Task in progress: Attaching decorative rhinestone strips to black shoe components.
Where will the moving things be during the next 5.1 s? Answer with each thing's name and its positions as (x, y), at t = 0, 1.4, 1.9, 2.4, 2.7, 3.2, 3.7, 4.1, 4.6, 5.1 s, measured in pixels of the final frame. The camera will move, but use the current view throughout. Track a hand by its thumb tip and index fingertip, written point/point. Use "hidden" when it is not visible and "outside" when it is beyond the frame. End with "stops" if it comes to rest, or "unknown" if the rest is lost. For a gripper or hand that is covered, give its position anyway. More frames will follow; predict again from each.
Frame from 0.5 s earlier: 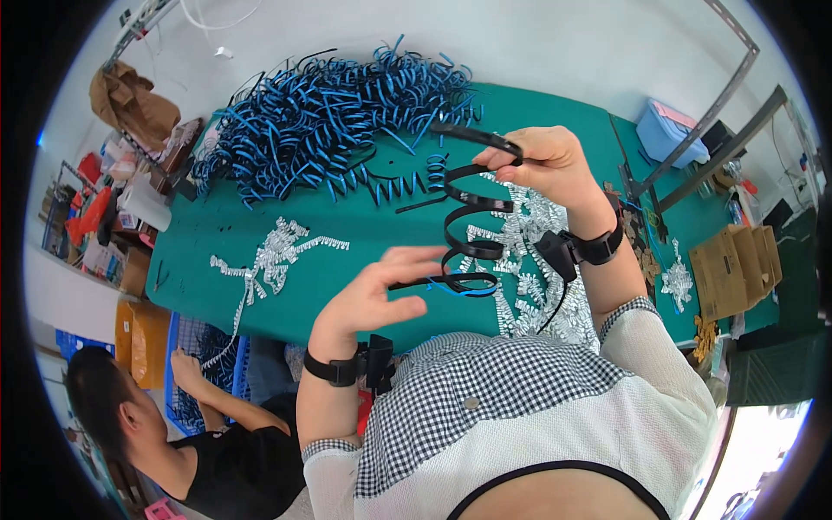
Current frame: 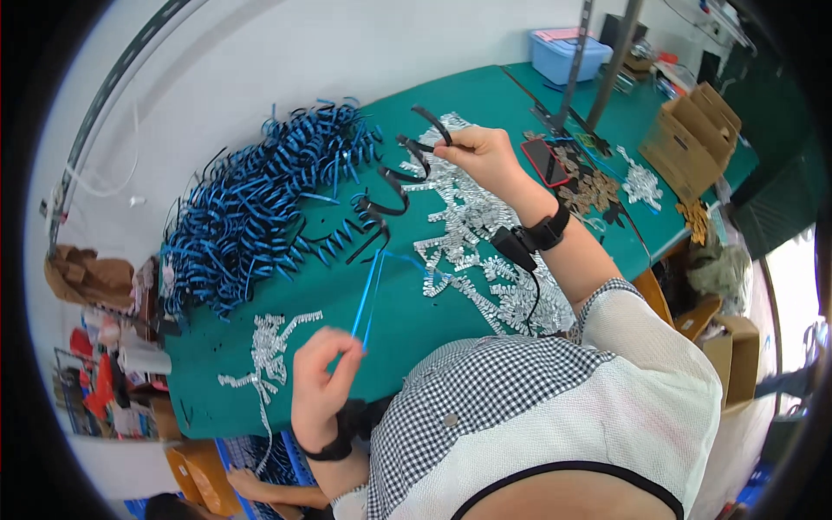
black spiral strap: (397, 185) (404, 309) (394, 307) (362, 291) (358, 290) (359, 292) (347, 298) (345, 309) (351, 304) (333, 291)
silver rhinestone strip: (478, 302) (478, 302) (478, 302) (478, 302) (478, 302) (478, 302) (468, 294) (463, 294) (458, 267) (389, 281)
left hand: (356, 352)/(356, 355) (344, 281)/(356, 267) (345, 290)/(349, 287) (307, 289)/(310, 288) (313, 286)/(317, 286) (315, 288)/(319, 288) (307, 304)/(311, 302) (309, 308)/(312, 306) (311, 303)/(316, 301) (289, 287)/(295, 284)
right hand: (441, 152)/(446, 147) (432, 281)/(421, 275) (416, 294)/(403, 280) (480, 286)/(474, 277) (515, 350)/(504, 340) (512, 350)/(497, 347) (502, 352)/(501, 350) (500, 342)/(498, 340) (497, 251)/(488, 235) (359, 256)/(335, 246)

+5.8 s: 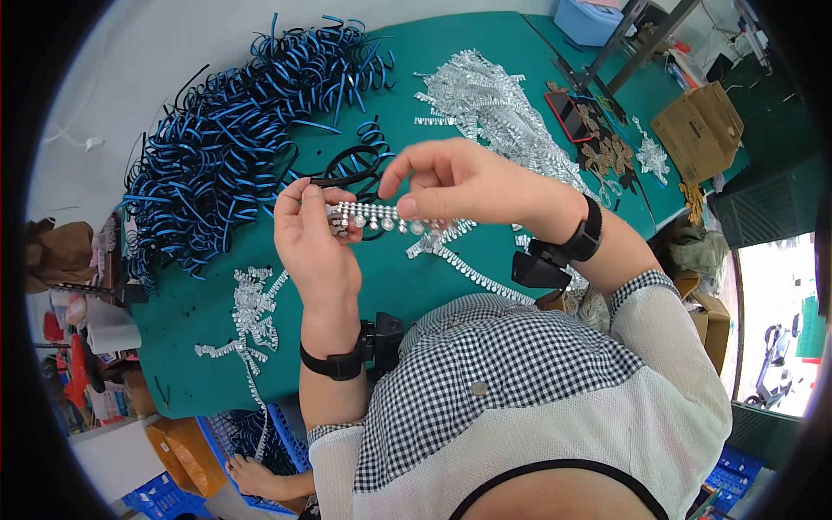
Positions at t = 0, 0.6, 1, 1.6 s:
black spiral strap: (354, 175) (365, 149) (348, 141) (345, 159)
silver rhinestone strip: (426, 239) (396, 234) (415, 244) (420, 249)
left hand: (313, 185)/(318, 176) (311, 159)/(317, 147) (305, 163)/(308, 151) (304, 179)/(309, 167)
right hand: (399, 212)/(389, 204) (383, 243)/(384, 230) (367, 213)/(369, 210) (383, 206)/(384, 208)

